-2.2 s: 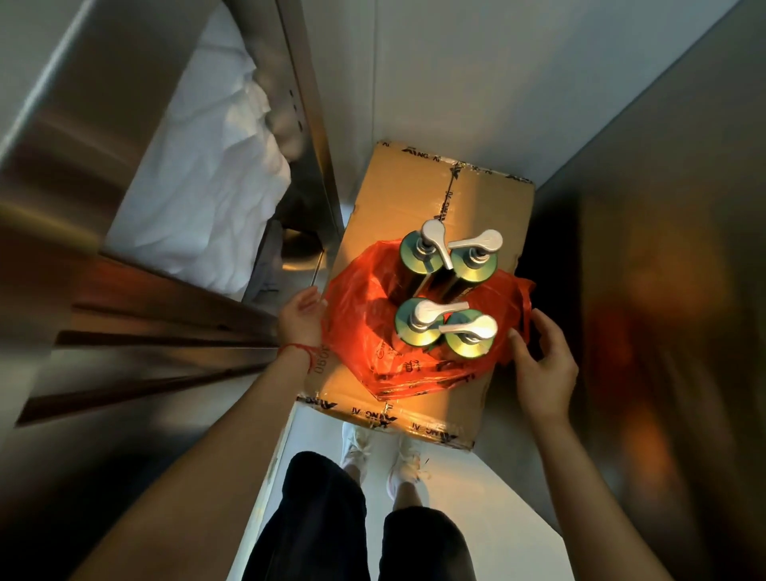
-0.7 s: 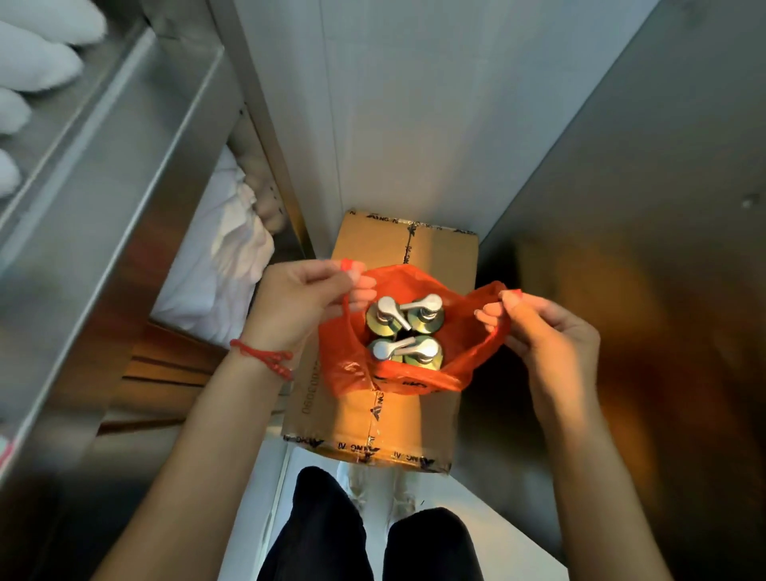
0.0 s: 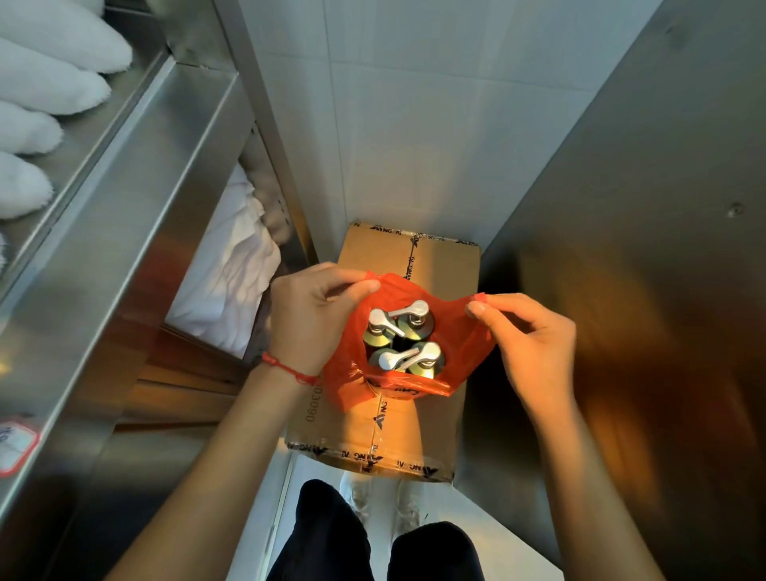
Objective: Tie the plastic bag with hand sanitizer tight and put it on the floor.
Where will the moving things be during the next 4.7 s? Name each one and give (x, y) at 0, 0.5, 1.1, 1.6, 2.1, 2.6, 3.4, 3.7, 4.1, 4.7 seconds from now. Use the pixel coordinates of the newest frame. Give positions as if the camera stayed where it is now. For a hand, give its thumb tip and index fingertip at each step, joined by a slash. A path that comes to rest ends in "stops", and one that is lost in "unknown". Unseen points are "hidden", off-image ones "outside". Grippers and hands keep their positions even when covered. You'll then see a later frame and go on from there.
left hand: (371, 276)/(371, 275) (426, 270)/(431, 248) (430, 301)/(442, 280) (424, 272)/(429, 280) (418, 272)/(426, 282) (391, 266)/(404, 271) (396, 275)/(403, 276) (388, 283)/(395, 293) (389, 291)/(399, 294) (326, 312)/(333, 310)
right hand: (471, 305)/(471, 296) (424, 289)/(421, 282) (416, 273)/(418, 264) (436, 279)/(438, 267) (419, 277)/(421, 263) (413, 292)/(414, 280) (400, 299)/(409, 322) (408, 301)/(403, 306) (409, 285)/(408, 285) (472, 311)/(466, 311)

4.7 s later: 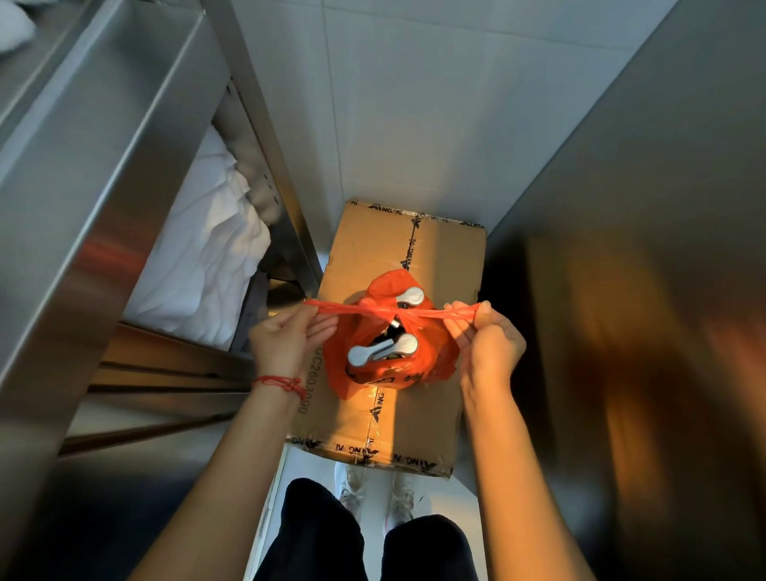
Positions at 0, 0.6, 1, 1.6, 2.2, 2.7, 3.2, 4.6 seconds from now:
red plastic bag of hand sanitizer bottles: (391, 338) (394, 337) (396, 340) (393, 339) (376, 369) (399, 517) outside outside
left hand: (318, 304)/(326, 303) (378, 268)/(382, 266) (416, 260)/(425, 249) (405, 247)/(416, 242) (387, 267)/(392, 253) (320, 448)/(319, 417) outside unknown
right hand: (481, 304)/(474, 305) (429, 261)/(424, 265) (427, 253)/(423, 248) (392, 290)/(389, 281) (383, 319)/(380, 326) (392, 427)/(391, 447) outside unknown

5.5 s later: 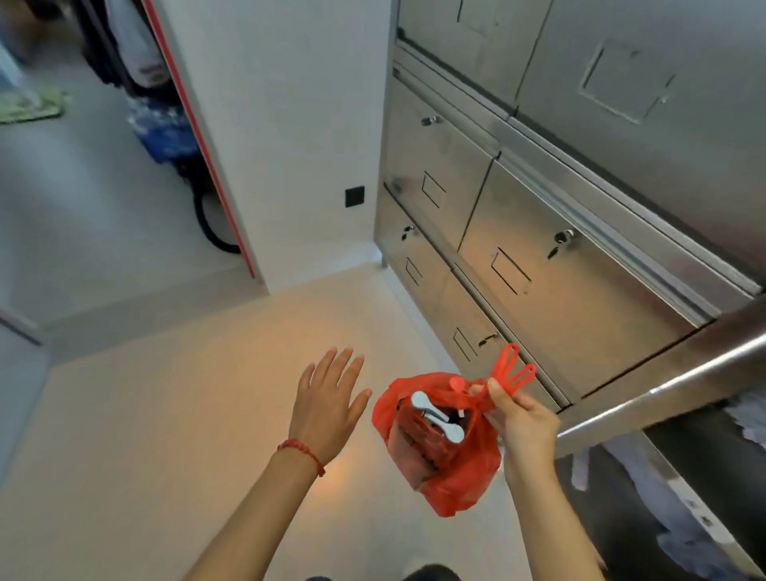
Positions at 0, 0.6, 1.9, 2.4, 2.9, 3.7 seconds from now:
red plastic bag of hand sanitizer bottles: (438, 437) (396, 284) (331, 187) (334, 229) (335, 253) (337, 257)
left hand: (365, 394)/(358, 362) (350, 245)/(334, 259) (306, 184)/(299, 194) (310, 226)/(304, 226) (313, 252)/(309, 249) (314, 259)/(310, 254)
right hand: (484, 381)/(481, 382) (411, 247)/(408, 247) (342, 182)/(341, 177) (342, 222)/(343, 223) (344, 247)/(343, 246) (349, 254)/(349, 255)

